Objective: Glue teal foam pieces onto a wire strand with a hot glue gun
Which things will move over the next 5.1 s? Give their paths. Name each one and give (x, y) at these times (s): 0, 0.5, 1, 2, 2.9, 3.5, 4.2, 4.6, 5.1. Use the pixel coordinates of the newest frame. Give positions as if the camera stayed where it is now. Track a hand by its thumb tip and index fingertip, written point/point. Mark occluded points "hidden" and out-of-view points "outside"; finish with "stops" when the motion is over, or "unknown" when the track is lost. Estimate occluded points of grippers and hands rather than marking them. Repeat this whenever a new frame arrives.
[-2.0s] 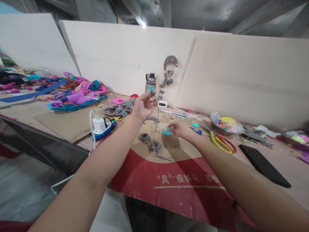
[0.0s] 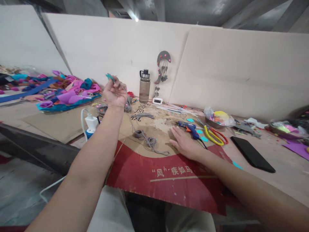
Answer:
teal foam star: (110, 77) (123, 79) (126, 79) (144, 96) (150, 101) (152, 99) (158, 103) (166, 108) (167, 113)
gray yarn coil: (139, 134) (140, 134) (133, 117) hidden (121, 119) stops
gray yarn coil with loose strand: (151, 142) (150, 140) (146, 138) (132, 132) (132, 132) (132, 132) (132, 132) (132, 132) hidden
tiny teal foam scrap: hidden hidden hidden (141, 162) (141, 162) (126, 195) hidden hidden hidden
left hand: (112, 79)/(112, 75) (122, 81)/(123, 75) (126, 80)/(127, 75) (146, 97)/(144, 99) (148, 102)/(149, 102) (152, 102)/(153, 101) (157, 106)/(157, 105) (167, 110)/(164, 110) (167, 115)/(166, 114)
right hand: (170, 141)/(171, 131) (148, 145)/(145, 125) (128, 125)/(127, 116) (152, 145)/(154, 131) (161, 205)/(144, 184) outside/(130, 223) (175, 195)/(163, 168) (163, 154)/(158, 164) (160, 144)/(154, 147)

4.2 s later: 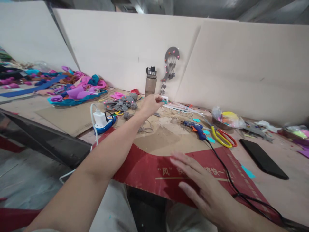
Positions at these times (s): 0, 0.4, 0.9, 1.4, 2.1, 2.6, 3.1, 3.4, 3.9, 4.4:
teal foam star: (165, 101) (173, 106) (174, 111) (174, 111) (174, 110) (173, 110) (173, 112) (173, 112) (174, 114) (171, 114)
blue hot glue gun: (196, 128) (196, 128) (196, 128) (196, 128) (196, 128) (196, 128) (202, 125) (208, 112) (228, 98) (213, 104)
yellow-handled scissors: (221, 137) (221, 137) (221, 137) (221, 137) (220, 136) (224, 123) (230, 138) stops
left hand: (164, 104)/(163, 103) (174, 108)/(171, 108) (173, 114)/(173, 112) (176, 111)/(172, 113) (174, 111)/(172, 112) (173, 111)/(172, 112) (174, 113)/(172, 114) (173, 113)/(171, 114) stops
right hand: (181, 194)/(169, 167) (171, 153)/(165, 162) (166, 143)/(160, 145) (192, 116)/(190, 120) (216, 133)/(221, 133) (219, 125)/(222, 126) (197, 129)/(198, 129) (202, 122)/(200, 124) (211, 112)/(209, 112) (199, 111)/(203, 111)

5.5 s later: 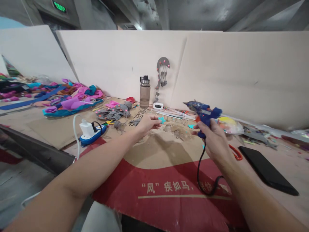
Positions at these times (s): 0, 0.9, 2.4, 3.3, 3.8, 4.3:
teal foam star: (162, 120) (144, 108) (154, 131) (162, 119) (164, 121) (165, 122)
blue hot glue gun: (205, 113) (189, 124) (189, 126) (191, 123) (189, 124) (188, 125)
gray yarn coil with loose strand: hidden (126, 138) (133, 138) (146, 137) stops
left hand: (162, 121)/(161, 122) (143, 111)/(142, 113) (152, 135)/(152, 133) (162, 121)/(161, 121) (163, 123)/(163, 124) (164, 123)/(163, 124)
right hand: (198, 121)/(199, 123) (183, 129)/(185, 132) (183, 131)/(185, 132) (185, 130)/(185, 131) unknown

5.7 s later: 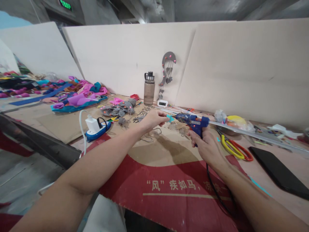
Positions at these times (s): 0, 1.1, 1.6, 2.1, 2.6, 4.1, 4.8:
teal foam star: (170, 119) (171, 118) (168, 112) (168, 105) (169, 105) (161, 104) (166, 114)
blue hot glue gun: (195, 122) (198, 122) (192, 131) (194, 133) (197, 135) stops
gray yarn coil with loose strand: (151, 134) (151, 134) (149, 133) (156, 130) (155, 129) (162, 128) (128, 132)
left hand: (170, 120)/(168, 122) (170, 120)/(168, 122) (169, 113)/(165, 115) (168, 107)/(164, 107) (168, 106)/(165, 108) (161, 106)/(160, 106) (167, 114)/(166, 116)
right hand: (190, 130)/(191, 135) (191, 128)/(193, 130) (190, 135)/(197, 140) (167, 128)/(167, 124) (160, 126)/(163, 122) (176, 130)/(175, 136) (173, 124)/(168, 128)

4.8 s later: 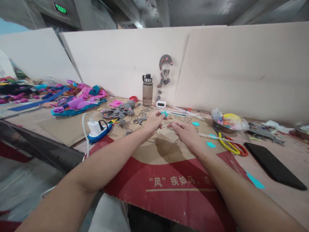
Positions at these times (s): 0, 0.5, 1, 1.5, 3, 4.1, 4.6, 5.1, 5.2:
teal foam star: (165, 114) (164, 116) (166, 118) (168, 118) (172, 120) (174, 122) stops
left hand: (166, 114)/(165, 116) (166, 117)/(165, 118) (168, 118)/(166, 119) (169, 118)/(167, 120) (174, 119)/(171, 122) (176, 124)/(176, 124) (176, 124)/(176, 126) stops
right hand: (172, 124)/(167, 127) (170, 125)/(166, 129) (171, 124)/(167, 129) (171, 124)/(166, 125) (180, 118)/(180, 120) stops

